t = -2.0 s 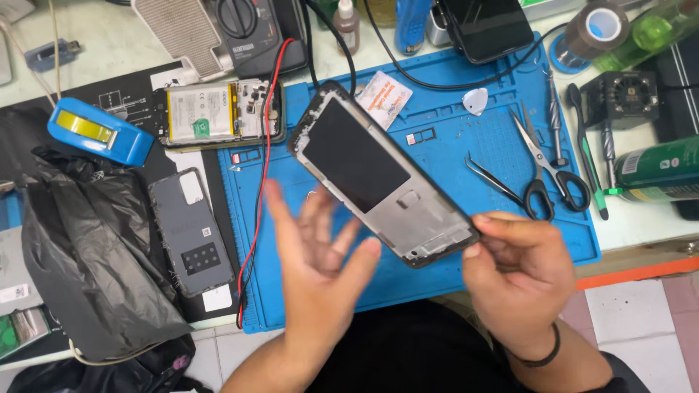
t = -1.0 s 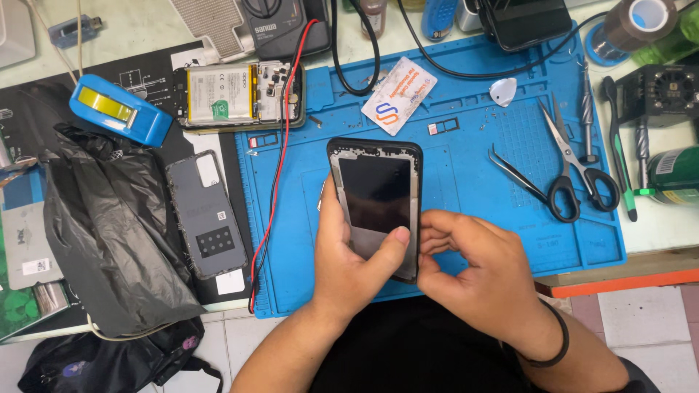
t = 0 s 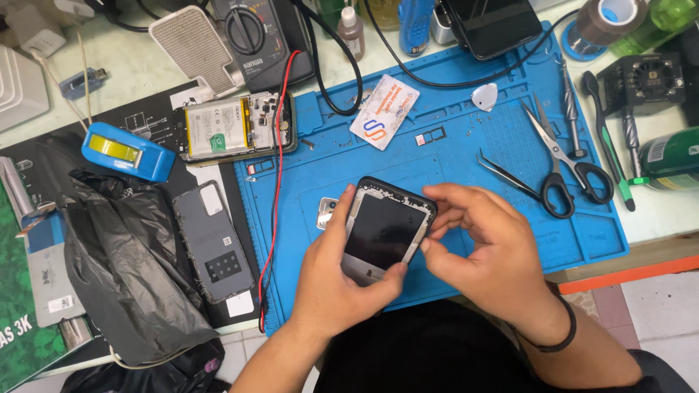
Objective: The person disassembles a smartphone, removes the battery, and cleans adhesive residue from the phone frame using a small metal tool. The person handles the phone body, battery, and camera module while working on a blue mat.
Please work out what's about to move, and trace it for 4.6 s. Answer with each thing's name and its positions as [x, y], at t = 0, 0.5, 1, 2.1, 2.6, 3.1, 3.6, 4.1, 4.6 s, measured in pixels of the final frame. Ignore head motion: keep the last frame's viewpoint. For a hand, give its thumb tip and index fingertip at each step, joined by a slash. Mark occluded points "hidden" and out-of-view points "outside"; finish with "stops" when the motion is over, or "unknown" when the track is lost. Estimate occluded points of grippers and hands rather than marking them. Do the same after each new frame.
smartphone body with circuit board: [382, 231] [389, 244] [388, 253] [404, 271] [387, 248] [438, 221] [472, 211] [471, 211] [453, 233]
black phone housing frame: [383, 229] [391, 241] [390, 250] [405, 265] [388, 242] [433, 219] [451, 213] [430, 214] [413, 239]
white battery with yellow edges: hidden hidden hidden hidden hidden hidden hidden [474, 230] [456, 249]
left hand: [402, 270]/[352, 182] [405, 288]/[365, 197] [387, 297]/[373, 213] [369, 264]/[377, 250] [375, 279]/[370, 219] [459, 304]/[419, 211] [475, 277]/[425, 201] [448, 285]/[391, 188] [428, 292]/[388, 208]
right hand: [429, 243]/[430, 196] [448, 243]/[439, 220] [449, 262]/[433, 245] [456, 279]/[419, 257] [464, 228]/[443, 197] [444, 240]/[433, 188] [489, 223]/[443, 197] [475, 221]/[436, 201] [472, 236]/[447, 219]

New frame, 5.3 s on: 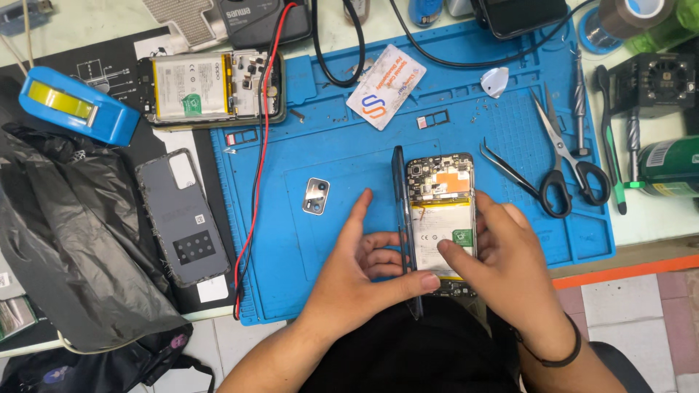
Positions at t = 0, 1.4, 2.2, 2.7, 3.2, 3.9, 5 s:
black phone housing frame: [406, 231] [359, 238] [169, 224] stops
left hand: [427, 285]/[364, 198] [367, 294]/[333, 199] [180, 226]/[81, 201] [343, 292]/[345, 242] [354, 285]/[327, 245] [290, 255]/[200, 207] [452, 124]/[462, 27]
right hand: [440, 246]/[459, 197] [444, 212]/[443, 196] [471, 215]/[479, 191] [401, 281]/[381, 262] [385, 290]/[357, 263] [380, 278]/[365, 246] [497, 107]/[495, 81]

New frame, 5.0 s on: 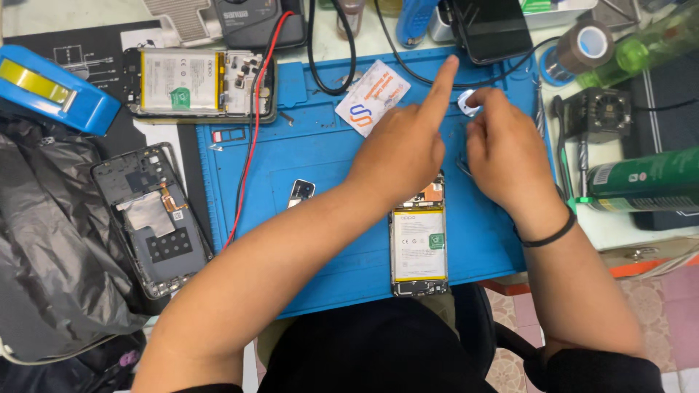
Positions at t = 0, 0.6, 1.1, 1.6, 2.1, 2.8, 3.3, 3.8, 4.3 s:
smartphone body with circuit board: [418, 235] [418, 235] [404, 228] [391, 226] [370, 231] [378, 237] [378, 229] [344, 215] [366, 233]
white battery with yellow edges: [419, 245] [419, 245] [406, 242] [392, 247] [371, 252] [377, 259] [375, 252] [352, 231] [368, 258]
left hand: [433, 137]/[446, 52] [419, 139]/[432, 69] [398, 292]/[360, 214] [372, 257]/[360, 206] [359, 238]/[362, 233] [367, 257]/[367, 217] [329, 234]/[382, 223] [317, 226]/[372, 214] [328, 238]/[392, 234]
right hand: [472, 125]/[471, 102] [482, 176]/[493, 167] [428, 250]/[449, 206] [413, 248]/[404, 219] [392, 252]/[388, 229] [401, 225]/[381, 217] [392, 221]/[376, 207] [344, 290]/[342, 242] [385, 225]/[393, 209]

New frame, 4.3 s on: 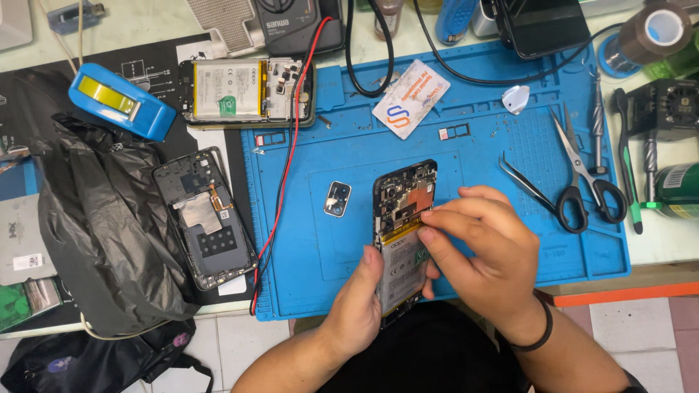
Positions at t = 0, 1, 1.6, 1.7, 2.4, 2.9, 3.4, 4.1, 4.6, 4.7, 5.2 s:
smartphone body with circuit board: [402, 240] [387, 233] [383, 234] [382, 233] [384, 237] [382, 240] [371, 238] [399, 306] [409, 306] [407, 305] [428, 291]
white battery with yellow edges: [403, 265] [393, 256] [389, 254] [388, 253] [390, 258] [385, 260] [376, 258] [422, 300] [422, 296] [424, 292] [433, 279]
left hand: [363, 244]/[429, 241] [359, 235]/[411, 223] [361, 248]/[399, 217] [362, 247]/[400, 220] [360, 248]/[395, 218] [344, 243]/[393, 224] [334, 241]/[395, 226] [289, 274]/[401, 293] [363, 289]/[387, 298] [422, 271]/[421, 232] [476, 361]/[429, 212]
right hand: [422, 232]/[430, 216] [410, 254]/[424, 226] [407, 253]/[410, 239] [406, 251]/[407, 242] [414, 257]/[417, 244] [402, 268]/[415, 259] [410, 252]/[421, 219] [432, 264]/[427, 251] [456, 272]/[440, 263] [449, 292]/[447, 285] [461, 314]/[451, 288]

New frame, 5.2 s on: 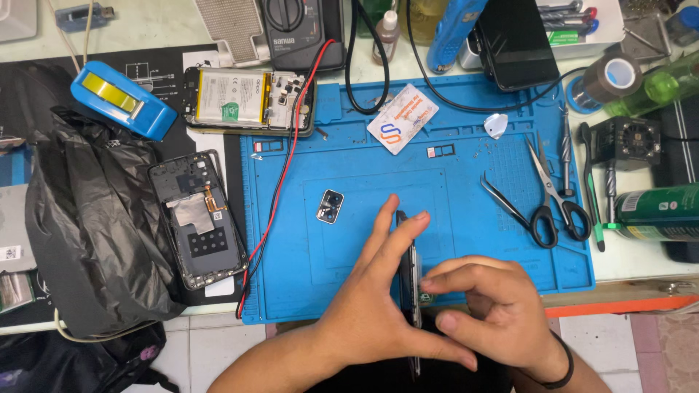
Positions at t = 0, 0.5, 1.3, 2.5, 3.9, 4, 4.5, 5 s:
smartphone body with circuit board: [412, 293] [398, 302] [404, 336] [400, 336] [406, 334] [409, 334] [400, 339] [403, 332]
white battery with yellow edges: [417, 282] [403, 289] [409, 313] [403, 315] [411, 316] [413, 317] [405, 318] [410, 308]
left hand: [455, 362]/[415, 218] [436, 319]/[393, 230] [404, 323]/[407, 272] [396, 348]/[401, 246] [403, 332]/[416, 252] [406, 335]/[418, 249] [403, 329]/[419, 257] [406, 321]/[424, 270]
right hand: [442, 316]/[434, 291] [425, 320]/[410, 300] [424, 369]/[401, 357] [412, 357]/[413, 338] [426, 363]/[434, 341] [421, 366]/[430, 328] [405, 351]/[419, 349] [418, 340]/[436, 343]

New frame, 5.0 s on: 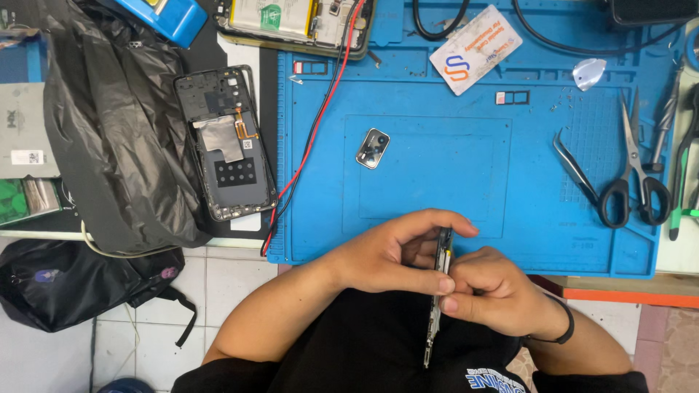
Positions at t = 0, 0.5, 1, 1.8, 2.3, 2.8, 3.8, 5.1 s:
smartphone body with circuit board: [438, 295] [420, 282] [409, 273] [375, 259] [366, 249] [368, 254] [358, 220] [423, 238]
white battery with yellow edges: [446, 271] [488, 285] [473, 260] [506, 202] [494, 194] [492, 204] [514, 211] [514, 211]
left hand: [443, 285]/[470, 235] [420, 268]/[443, 216] [402, 236]/[420, 206] [355, 209]/[366, 181] [351, 206]/[359, 178] [351, 208]/[359, 180] [301, 235]/[259, 155] [397, 261]/[425, 204]
right hand: [447, 304]/[465, 309] [525, 292]/[529, 300] [480, 261]/[474, 220] [481, 256]/[489, 209] [491, 232]/[491, 182] [499, 235]/[498, 178] [441, 256]/[416, 224] [426, 223]/[437, 207]

